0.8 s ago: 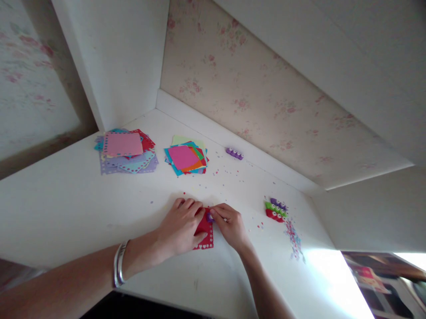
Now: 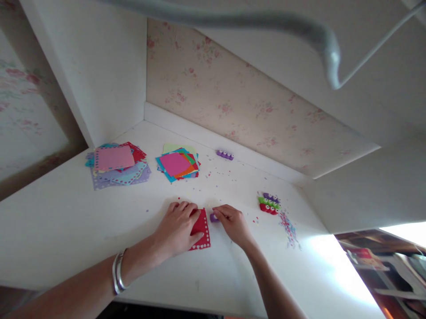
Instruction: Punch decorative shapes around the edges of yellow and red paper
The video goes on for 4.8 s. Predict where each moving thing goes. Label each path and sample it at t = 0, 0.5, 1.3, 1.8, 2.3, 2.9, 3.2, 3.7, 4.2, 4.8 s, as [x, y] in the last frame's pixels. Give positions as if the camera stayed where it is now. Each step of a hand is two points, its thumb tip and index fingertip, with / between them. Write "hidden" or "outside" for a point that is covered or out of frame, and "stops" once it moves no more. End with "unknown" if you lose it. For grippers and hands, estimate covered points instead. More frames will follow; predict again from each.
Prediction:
red paper sheet: [200, 229] [202, 229] [203, 228] [200, 228] [195, 234] [198, 236] [198, 237] [197, 238] [197, 238] [201, 240]
small purple craft punch: [214, 217] [227, 218] [262, 193] hidden hidden [261, 193] stops
small purple craft punch: [231, 157] [231, 157] [231, 157] [231, 157] [232, 165] [216, 210] [215, 210] [213, 211] [212, 214] [208, 216]
left hand: [201, 233]/[203, 215] [200, 227]/[206, 213] [201, 222]/[204, 213] [197, 218]/[197, 208] [195, 217]/[200, 215] [203, 212]/[201, 222] [203, 211]/[199, 222] [202, 212]/[198, 223] [202, 211]/[200, 222] [203, 218]/[203, 212]
right hand: [217, 211]/[211, 213] [230, 216]/[226, 218] [267, 193]/[262, 192] [235, 163]/[233, 157] [232, 164]/[231, 163] [218, 215]/[218, 207] [218, 215]/[218, 206] [216, 217]/[216, 208] [215, 220]/[213, 212] [214, 221]/[207, 212]

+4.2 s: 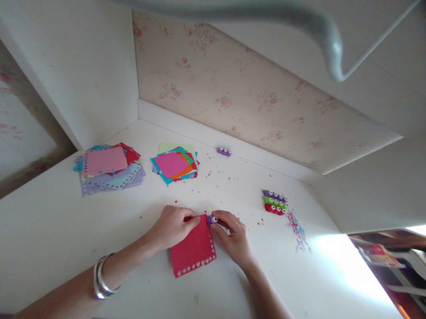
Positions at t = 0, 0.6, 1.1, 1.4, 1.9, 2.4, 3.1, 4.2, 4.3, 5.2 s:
small purple craft punch: [211, 220] [206, 222] [205, 222] [205, 223] [205, 224] [213, 221] [258, 199] hidden hidden [282, 193]
small purple craft punch: [229, 153] [229, 153] [229, 153] [229, 153] [229, 153] [229, 153] [229, 153] [229, 153] [229, 153] [230, 172]
left hand: [199, 217]/[197, 229] [200, 224]/[201, 218] [198, 241]/[203, 223] [199, 240]/[203, 224] [200, 238]/[203, 223] [198, 233]/[201, 220] [197, 231]/[204, 219] [198, 231]/[204, 218] [198, 231]/[204, 218] [198, 216]/[199, 222]
right hand: [214, 225]/[212, 217] [214, 227]/[205, 217] [216, 227]/[206, 219] [215, 229]/[206, 222] [211, 231]/[201, 228] [215, 227]/[211, 222] [264, 202]/[259, 198] [274, 177]/[268, 175] [257, 172]/[253, 169] [232, 173]/[229, 170]

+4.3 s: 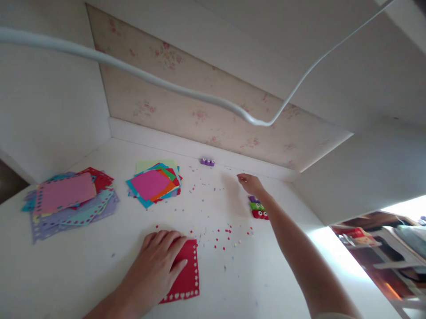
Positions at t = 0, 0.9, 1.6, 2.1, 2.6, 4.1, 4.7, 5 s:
red paper sheet: [184, 270] [173, 276] [175, 280] [174, 281] [172, 285] [174, 288] [175, 283] [174, 282]
small purple craft punch: [212, 163] [214, 184] [199, 238] [197, 241] stops
left hand: [182, 258]/[189, 241] [180, 242]/[182, 248] [183, 244]/[185, 246] [181, 244]/[185, 246] [182, 246]/[185, 247] [183, 247]/[186, 248] [180, 242]/[184, 247] [180, 243]/[184, 246]
right hand: [241, 179]/[236, 177] [216, 184]/[213, 182] [203, 244]/[201, 236] [200, 246]/[199, 238] [200, 248]/[198, 240] stops

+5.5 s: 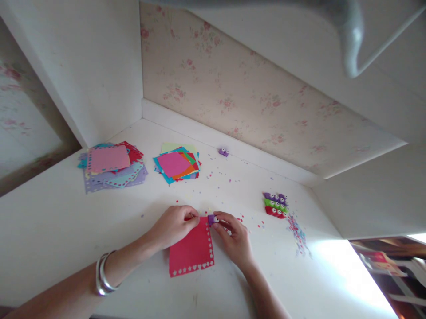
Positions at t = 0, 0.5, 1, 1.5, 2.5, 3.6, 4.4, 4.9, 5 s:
red paper sheet: [191, 248] [191, 248] [189, 250] [202, 247] [202, 246] [202, 247] [203, 242] [203, 239] [204, 238]
small purple craft punch: [212, 220] [211, 221] [207, 224] [208, 223] [209, 221] [208, 222] [247, 212] [282, 193] [282, 192]
left hand: [199, 218]/[201, 222] [200, 216]/[201, 221] [201, 221]/[202, 223] [202, 246]/[203, 225] [203, 248]/[206, 225] [202, 249]/[206, 227] [198, 240]/[207, 228] [199, 237]/[205, 224] [199, 237]/[205, 224]
right hand: [216, 225]/[216, 219] [215, 227]/[215, 222] [211, 230]/[209, 223] [215, 228]/[208, 220] [215, 228]/[209, 220] [214, 228]/[207, 224] [250, 214]/[246, 209] [286, 192]/[281, 189] [284, 192]/[279, 190]

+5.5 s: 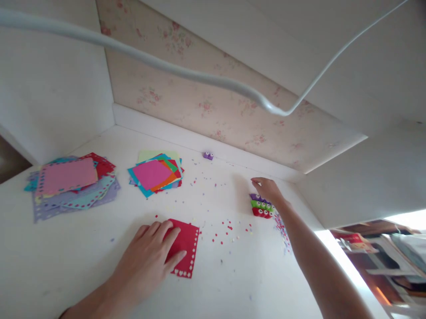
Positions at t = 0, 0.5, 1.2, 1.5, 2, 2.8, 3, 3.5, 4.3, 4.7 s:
red paper sheet: [182, 248] [182, 246] [176, 251] [180, 248] [179, 246] [177, 242] [178, 243] [183, 238] stops
small purple craft punch: [210, 157] [210, 157] [211, 217] [208, 237] [205, 239] [199, 249] stops
left hand: [180, 249]/[179, 231] [179, 244]/[179, 222] [176, 235]/[179, 216] [180, 233]/[179, 216] [181, 232]/[179, 217] [178, 227]/[177, 215] [179, 227]/[178, 212] [186, 255]/[190, 237] stops
right hand: [254, 182]/[250, 181] [211, 160]/[210, 152] [214, 222]/[212, 213] [212, 245]/[209, 233] [209, 247]/[205, 236] [204, 257]/[199, 249] [204, 257]/[198, 247] [204, 250]/[198, 246] [201, 246]/[197, 246] [202, 246]/[197, 247]

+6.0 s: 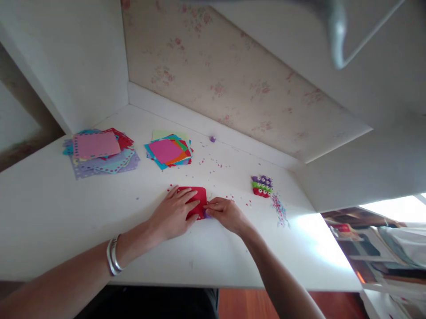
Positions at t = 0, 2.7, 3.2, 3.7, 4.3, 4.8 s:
red paper sheet: [194, 202] [189, 209] [196, 206] [191, 203] [189, 205] [190, 207]
small purple craft punch: [208, 213] [262, 174] stops
small purple craft punch: [212, 138] [215, 140] [223, 172] [223, 194] [218, 196] [218, 197]
right hand: [207, 211]/[201, 211] [212, 143]/[211, 140] [223, 174]/[222, 172] [224, 197]/[220, 193] [220, 200]/[217, 196] [219, 201]/[217, 197]

